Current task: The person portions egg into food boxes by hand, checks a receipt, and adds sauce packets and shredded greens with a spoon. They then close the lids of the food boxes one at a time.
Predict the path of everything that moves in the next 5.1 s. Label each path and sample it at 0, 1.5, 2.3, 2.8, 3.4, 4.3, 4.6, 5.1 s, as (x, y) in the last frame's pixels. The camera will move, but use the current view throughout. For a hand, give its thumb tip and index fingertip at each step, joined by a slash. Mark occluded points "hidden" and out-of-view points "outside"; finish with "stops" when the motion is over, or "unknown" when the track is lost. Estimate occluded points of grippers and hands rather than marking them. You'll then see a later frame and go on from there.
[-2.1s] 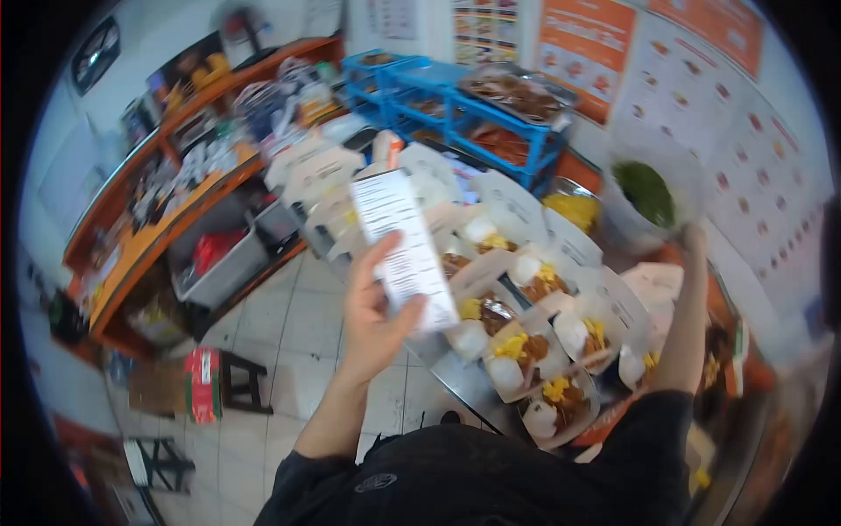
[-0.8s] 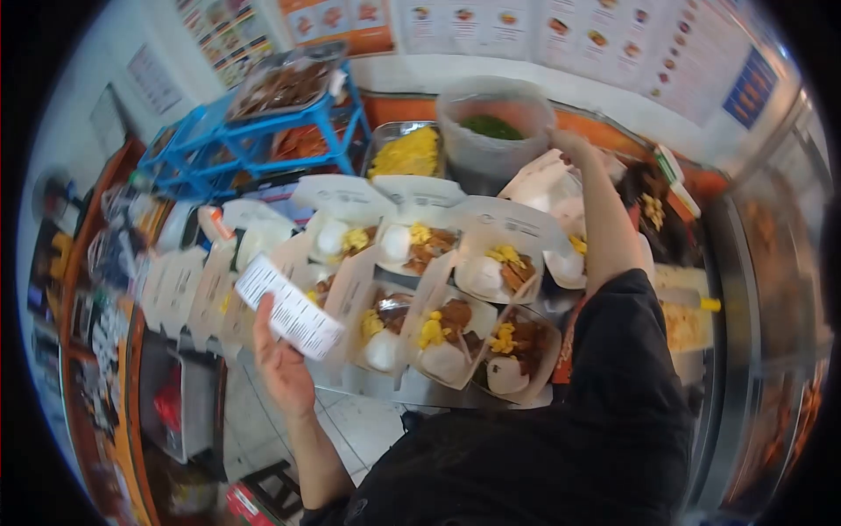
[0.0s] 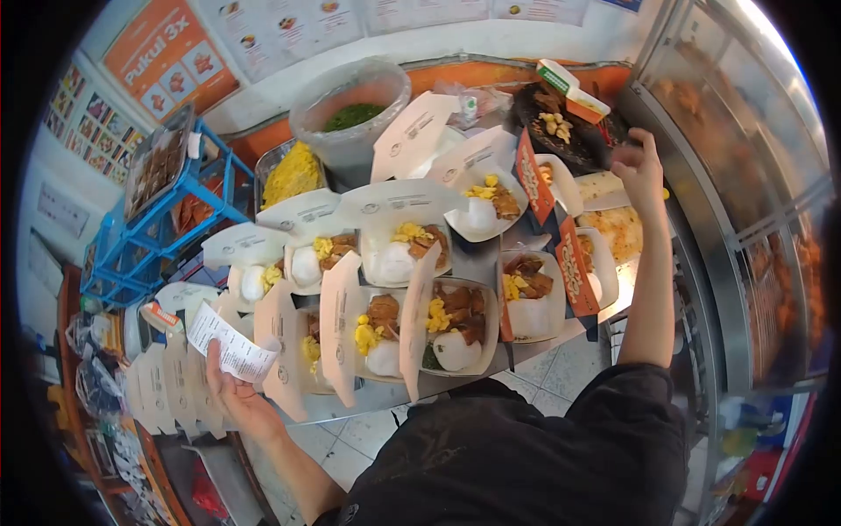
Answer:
white paper receipt: (231, 346) (344, 271) (155, 346) (155, 332) (167, 337) stops
takeaway box with only rice: (140, 409) (140, 409) (140, 409) (140, 409) (140, 409) (152, 388) (150, 378) (158, 372)
orange Mang Katsu meal box: (138, 391) (138, 391) (138, 391) (138, 391) (138, 391) (181, 391) (173, 402) (162, 407)
left hand: (219, 378)/(210, 342) (253, 335)/(292, 278) (126, 377)/(118, 374) (124, 380)/(120, 375) (192, 478)/(195, 469) (177, 412)/(168, 409) (172, 415)/(163, 407) (155, 393)/(144, 385)
right hand: (620, 140)/(615, 156) (584, 192)/(590, 183) (278, 336)/(280, 323) (193, 389)/(202, 390) (183, 468)/(191, 464) (194, 428)/(188, 423) (185, 433)/(181, 430) (165, 418)/(158, 410)

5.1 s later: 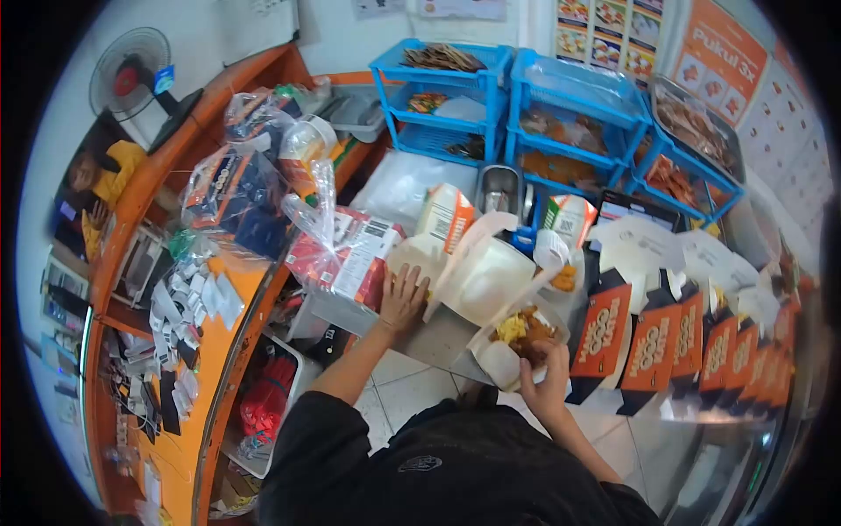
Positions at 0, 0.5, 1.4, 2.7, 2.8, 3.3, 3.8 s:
small green and orange carton: (428, 242) (324, 205) (192, 250) stops
takeaway box with only rice: (486, 277) (486, 277) (484, 278) (464, 265) stops
orange Mang Katsu meal box: (518, 342) (503, 350) (516, 344) (480, 344) stops
left hand: (421, 293)/(425, 274) (348, 264)/(288, 250) (441, 276)/(438, 252) (471, 286)/(477, 281) (470, 290)/(474, 287) (460, 319)/(463, 312) (464, 309)/(465, 306)
right hand: (525, 363)/(535, 347) (519, 317)/(522, 312) (557, 306)/(559, 264) (542, 320)/(539, 309) (540, 326)/(536, 312) (528, 346)/(531, 334) (545, 357)/(549, 354)

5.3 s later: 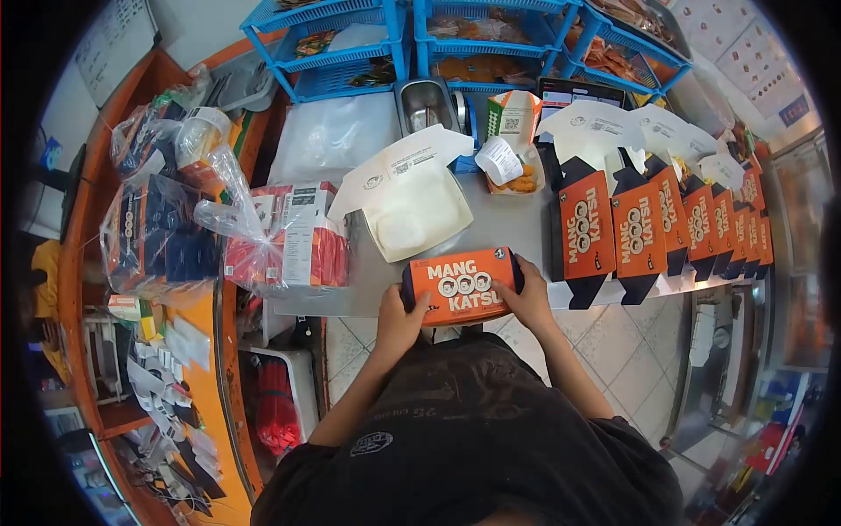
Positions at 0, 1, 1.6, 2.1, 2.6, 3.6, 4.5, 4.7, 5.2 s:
takeaway box with only rice: (413, 210) (413, 210) (413, 210) (413, 210) (412, 207) (319, 128) stops
orange Mang Katsu meal box: (461, 287) (463, 283) (463, 280) (463, 278) (460, 280) (394, 262) (402, 252) (409, 244) (408, 245)
left hand: (426, 295)/(402, 292) (429, 285)/(416, 297) (424, 278)/(408, 292) (434, 321)/(434, 296) (458, 315)/(454, 292) (400, 300)/(391, 283) (406, 290)/(397, 277) (410, 282)/(405, 275) (416, 278)/(422, 263)
right hand: (495, 285)/(516, 258) (502, 282)/(512, 260) (501, 281)/(512, 260) (510, 307)/(504, 281) (472, 215)/(478, 212) (399, 137)/(402, 138) (471, 155)/(472, 166) (484, 165)/(486, 169) (443, 275)/(455, 246)

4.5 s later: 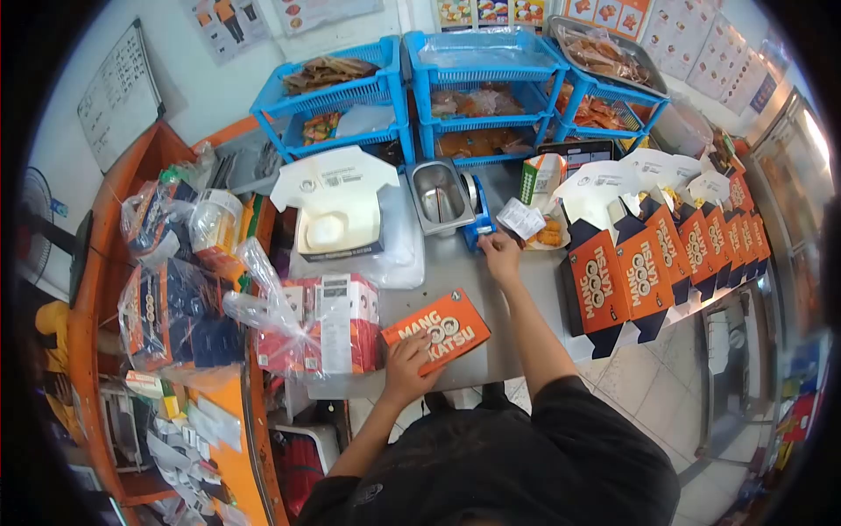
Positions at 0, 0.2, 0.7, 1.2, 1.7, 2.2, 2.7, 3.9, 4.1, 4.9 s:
orange Mang Katsu meal box: (435, 333) (441, 326) (437, 330) (449, 326) (472, 329) stops
orange Mang Katsu meal box: (598, 281) (598, 281) (598, 281) (598, 281) (592, 283) (553, 291) (431, 314) (441, 323) stops
left hand: (442, 367)/(433, 357) (445, 360)/(441, 354) (451, 355)/(456, 342) (471, 351)/(469, 335) (569, 295)/(569, 272) (510, 311)/(501, 285) (375, 340)/(356, 327) (413, 350)/(385, 355) (404, 346)/(392, 358) (414, 352)/(387, 330)
right hand: (484, 231)/(486, 242) (497, 240)/(499, 242) (475, 349)/(482, 321) (521, 349)/(530, 317) (617, 261)/(615, 245) (596, 278)/(589, 267) (486, 267)/(482, 258) (476, 298)/(482, 267) (475, 300)/(478, 276) (491, 319)/(473, 285)

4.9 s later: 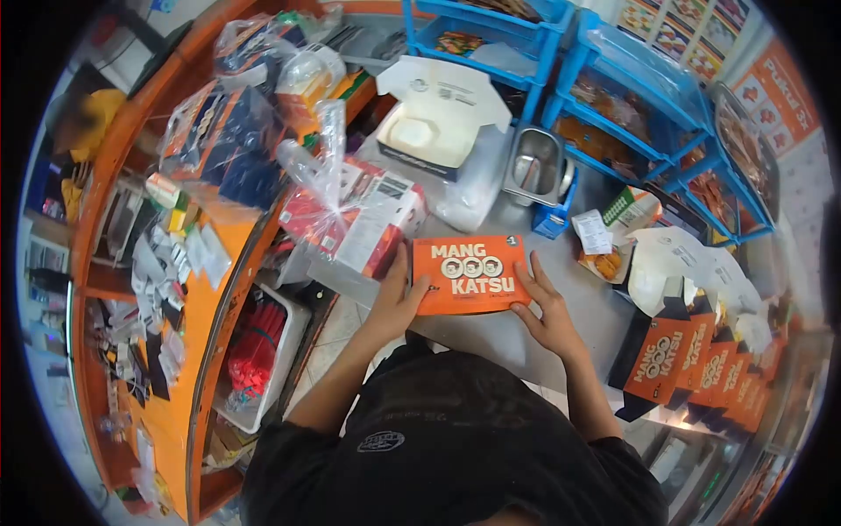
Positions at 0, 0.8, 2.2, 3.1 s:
orange Mang Katsu meal box: (469, 274) (474, 264) (490, 274) (490, 274)
orange Mang Katsu meal box: (660, 360) (660, 360) (629, 360) (595, 332)
left hand: (431, 288)/(418, 253) (468, 309)/(467, 302) (571, 364)/(595, 311) (614, 296)/(613, 290)
right hand: (517, 303)/(522, 262) (554, 219)/(552, 222) (638, 352)/(647, 336) (653, 327)/(653, 319)

